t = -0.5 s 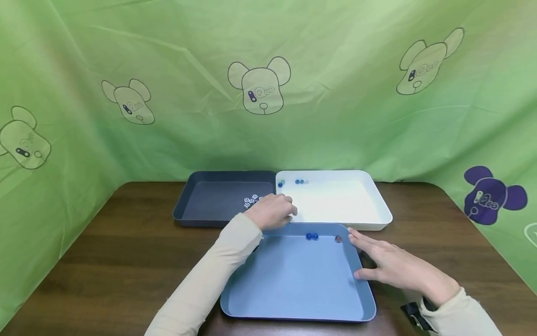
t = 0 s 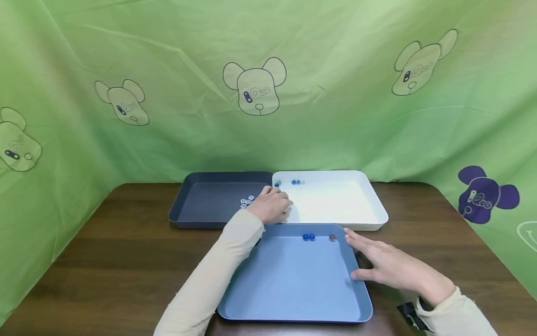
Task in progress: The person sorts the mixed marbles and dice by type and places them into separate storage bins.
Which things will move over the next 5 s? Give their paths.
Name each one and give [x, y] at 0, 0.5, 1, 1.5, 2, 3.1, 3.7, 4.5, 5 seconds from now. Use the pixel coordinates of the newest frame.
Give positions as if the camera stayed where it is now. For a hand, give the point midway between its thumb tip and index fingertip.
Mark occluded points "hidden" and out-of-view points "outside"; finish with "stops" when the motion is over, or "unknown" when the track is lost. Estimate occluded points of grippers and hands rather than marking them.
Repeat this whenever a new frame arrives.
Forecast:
green glass marble: [283, 203] [278, 190] stops
left hand: [304, 209] [301, 208] [301, 219] [304, 226] [313, 234] [321, 243] [318, 244] stops

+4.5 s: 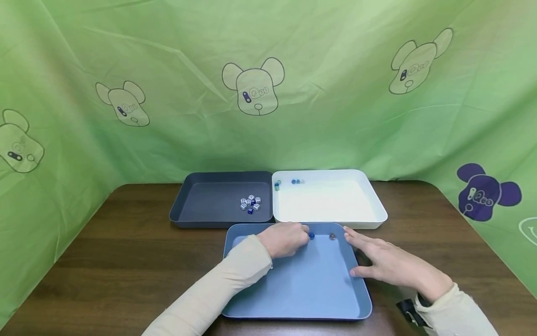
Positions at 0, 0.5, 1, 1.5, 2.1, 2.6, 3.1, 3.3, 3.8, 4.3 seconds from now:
blue glass marble: hidden hidden hidden [297, 220] hidden hidden hidden hidden hidden [276, 187]
left hand: [317, 244] [315, 243] [313, 231] [309, 220] [296, 211] [295, 215] [295, 215] [295, 215] [296, 215] [302, 214]

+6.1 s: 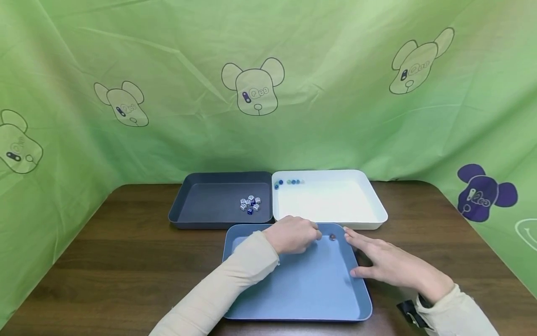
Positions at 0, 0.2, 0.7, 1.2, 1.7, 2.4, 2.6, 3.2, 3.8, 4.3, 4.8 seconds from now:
left hand: [326, 241] [327, 243] [327, 244] [325, 245] [324, 235] [311, 217] [308, 214] [293, 211] [294, 212] [300, 215] [312, 218]

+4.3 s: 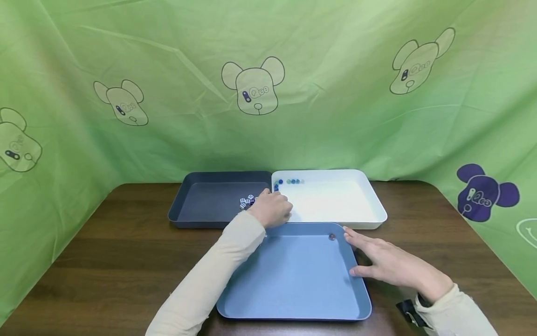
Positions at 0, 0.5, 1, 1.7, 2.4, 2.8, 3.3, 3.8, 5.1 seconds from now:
left hand: [300, 214] [312, 217] [322, 225] [333, 236] [343, 244] [348, 247] [342, 251] [340, 235] [319, 216]

